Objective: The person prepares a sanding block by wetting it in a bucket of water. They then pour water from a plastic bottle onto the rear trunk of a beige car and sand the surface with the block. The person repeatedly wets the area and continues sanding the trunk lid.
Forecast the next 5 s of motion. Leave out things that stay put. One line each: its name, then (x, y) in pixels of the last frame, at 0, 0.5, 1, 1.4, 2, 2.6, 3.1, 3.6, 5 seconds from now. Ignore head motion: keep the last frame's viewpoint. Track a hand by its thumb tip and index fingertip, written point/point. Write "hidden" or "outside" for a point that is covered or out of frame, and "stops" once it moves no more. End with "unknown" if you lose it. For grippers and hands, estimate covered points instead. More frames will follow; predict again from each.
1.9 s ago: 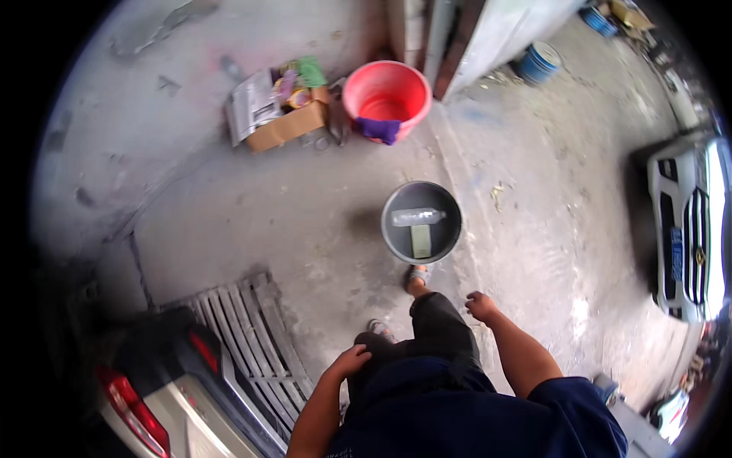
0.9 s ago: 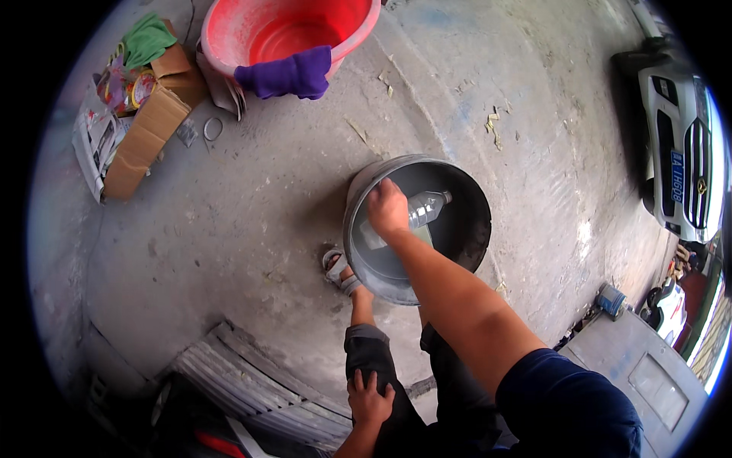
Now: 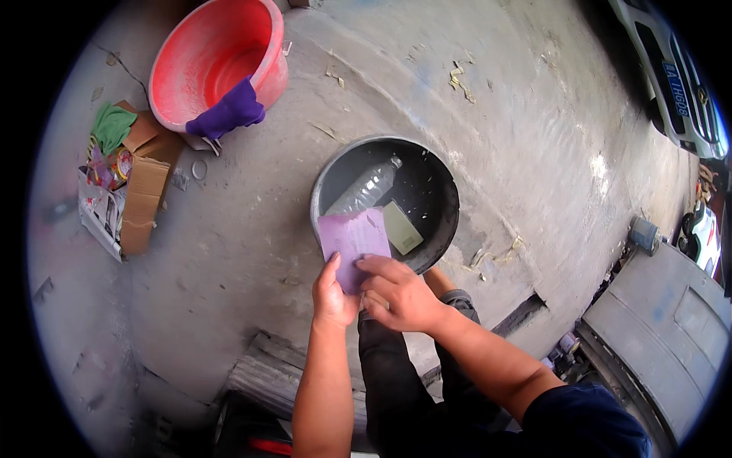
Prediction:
small purple sandpaper sheet: (355, 244) (350, 256) (365, 252) (373, 263) (374, 267) (359, 261) (357, 248) (375, 230) hidden
large purple sandpaper sheet: hidden hidden hidden hidden hidden (406, 223) (423, 214) (421, 207) (385, 239)
left hand: (334, 253)/(352, 243) (343, 261)/(346, 254) (367, 268)/(362, 259) (374, 275)/(367, 266) (377, 283)/(367, 276) (360, 273)/(349, 260) (365, 261)/(336, 245) (369, 235)/(370, 226) (343, 241)/(347, 235)
right hand: (371, 296)/(370, 280) (413, 213)/(418, 204) (402, 205)/(410, 207) (390, 201)/(401, 203) (377, 204)/(391, 205) (407, 216)/(412, 221) (424, 228)/(412, 235) (432, 224)/(413, 231) (434, 224)/(432, 225)

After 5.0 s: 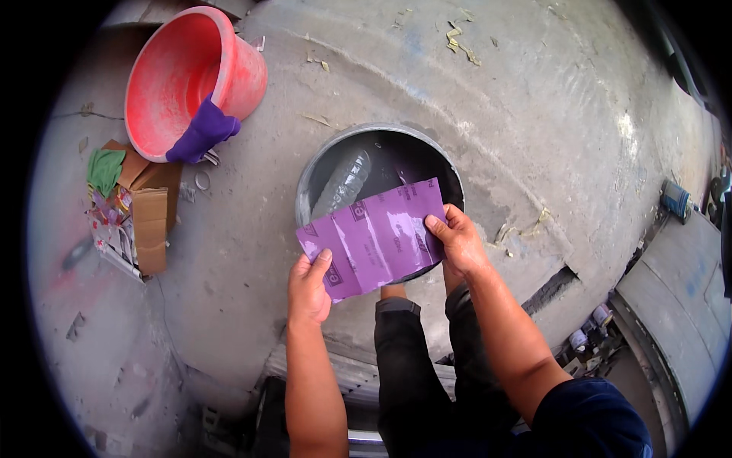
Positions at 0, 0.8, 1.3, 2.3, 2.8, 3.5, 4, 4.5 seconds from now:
green and black sanding block: (382, 228) (382, 228) (390, 209) (375, 252) (376, 249) (371, 256) (370, 258) (366, 262)
large purple sandpaper sheet: (373, 239) (349, 243) (329, 256) (348, 256) (352, 259) (347, 258) (345, 263) (343, 267)
left hand: (327, 249)/(332, 240) (345, 262)/(350, 247) (321, 260)/(321, 244) (348, 260)/(371, 240) (377, 267)/(383, 242) (352, 256)/(369, 242) unknown
right hand: (427, 216)/(425, 215) (359, 295)/(353, 269) (382, 225)/(394, 208) (367, 292)/(386, 235) (372, 287)/(382, 239) (371, 304)/(371, 250) stops

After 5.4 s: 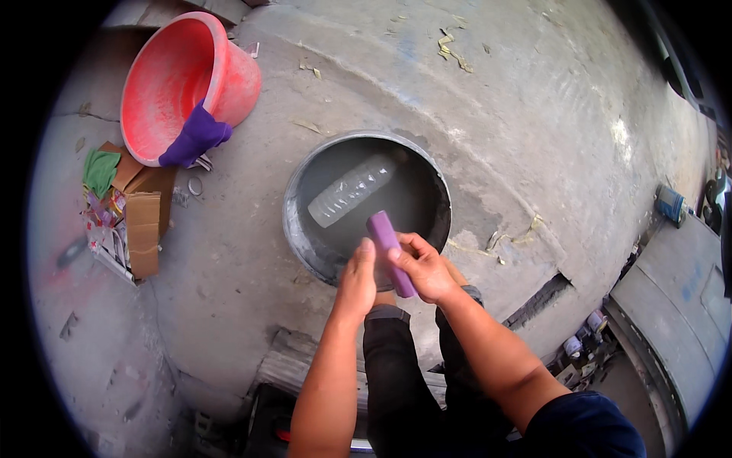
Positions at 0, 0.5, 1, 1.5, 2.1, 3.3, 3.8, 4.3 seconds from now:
green and black sanding block: (391, 254) (403, 246) (394, 230) (376, 241) (406, 236) (382, 243) (379, 250) (367, 256)
large purple sandpaper sheet: (390, 254) (401, 240) (392, 230) (367, 236) (363, 253) (362, 258) (353, 264) (342, 270)
left hand: (363, 240)/(373, 241) (414, 236)/(380, 210) (406, 276)/(391, 256) (364, 236)/(365, 231) (351, 249)/(351, 236) (381, 259)/(381, 243) (364, 266)/(369, 245) (338, 264)/(356, 242)
right hand: (390, 252)/(386, 239) (409, 242)/(391, 243) (398, 213)/(388, 220) (371, 254)/(385, 233) (413, 258)/(404, 226) (378, 284)/(396, 232) (374, 294)/(389, 228) (365, 294)/(368, 246)

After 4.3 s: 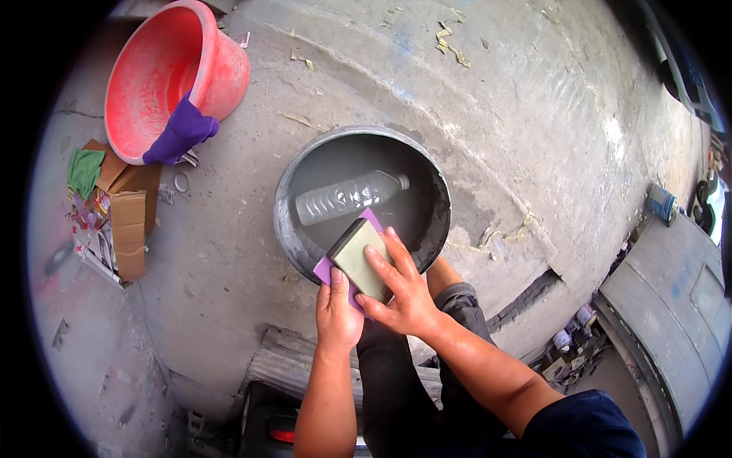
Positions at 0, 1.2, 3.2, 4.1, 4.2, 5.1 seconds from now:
clear plastic bottle: (348, 197) (348, 197) (348, 197) (373, 225) (369, 227) (351, 190)
green and black sanding block: (363, 260) (364, 264) (382, 243) (427, 240) (426, 243) (393, 243)
large purple sandpaper sheet: (336, 275) (335, 278) (368, 242) (427, 240) (426, 243) (383, 235)
white bottle cap: (404, 182) (404, 182) (404, 182) (423, 229) (419, 234) (407, 188)
left hand: (333, 269)/(351, 244) (330, 275)/(347, 250) (372, 248)/(371, 247) (366, 251)/(370, 219) (366, 252)/(371, 220) (365, 216)/(337, 202)
right hand: (361, 298)/(364, 249) (365, 302)/(365, 253) (383, 271)/(389, 240) (429, 226)/(414, 234) (425, 230)/(412, 237) (411, 258)/(392, 220)

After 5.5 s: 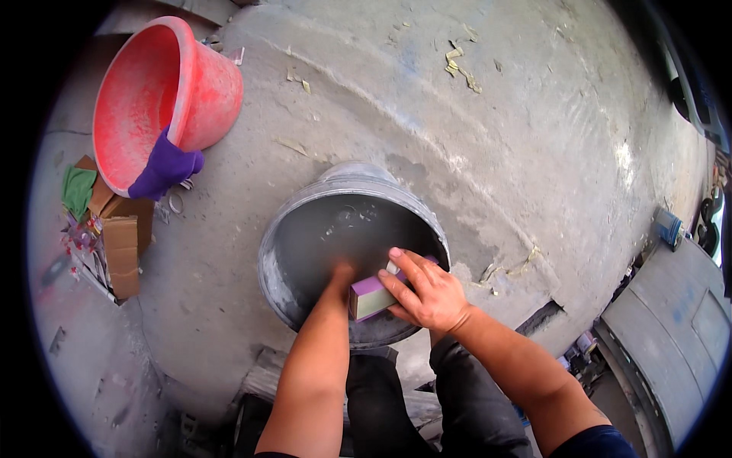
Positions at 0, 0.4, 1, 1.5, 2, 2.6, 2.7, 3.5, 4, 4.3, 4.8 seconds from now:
clear plastic bottle: hidden hidden hidden hidden (360, 242) (359, 385) (352, 426) outside outside outside outside
green and black sanding block: (380, 293) (381, 291) (381, 290) (385, 288) (384, 292) outside outside outside outside outside outside
large purple sandpaper sheet: (372, 284) (371, 282) (372, 280) (375, 276) (375, 275) outside outside outside outside outside hidden
left hand: (354, 257)/(337, 245) (356, 258)/(343, 248) (352, 253)/(345, 246) (354, 246)/(350, 243) (361, 256)/(339, 227) (376, 400)/(331, 379) (368, 434)/(315, 431) outside outside outside outside
right hand: (400, 303)/(383, 272) (398, 304)/(382, 272) (401, 301)/(383, 270) (403, 301)/(386, 267) (403, 308)/(384, 270) outside outside outside outside outside outside

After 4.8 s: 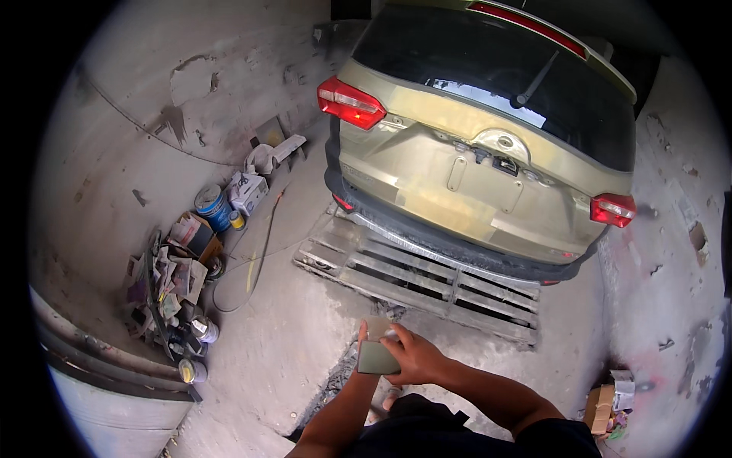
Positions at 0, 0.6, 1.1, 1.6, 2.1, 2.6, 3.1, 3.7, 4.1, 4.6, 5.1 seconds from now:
clear plastic bottle: (375, 330) (326, 252) (343, 143) (389, 60) (398, 51) stops
green and black sanding block: (379, 357) (336, 258) (382, 195) (410, 137) (405, 119) (406, 106) (400, 122) (402, 124) (399, 126) (426, 121) (420, 115)
white bottle cap: hidden hidden (372, 164) (404, 91) (404, 81) stops
left hand: (360, 322)/(391, 322) (323, 247)/(346, 247) (345, 143)/(348, 141) (392, 69)/(400, 58) (397, 62)/(412, 50) (396, 56)/(411, 48) stops
right hand: (389, 375)/(384, 338) (337, 277)/(344, 244) (369, 200)/(396, 191) (396, 147)/(414, 133) (391, 128)/(401, 113) (390, 119)/(399, 101) (387, 130)/(395, 115) (387, 133)/(396, 118) (386, 135)/(395, 119) (411, 125)/(426, 115) (406, 120)/(421, 111)

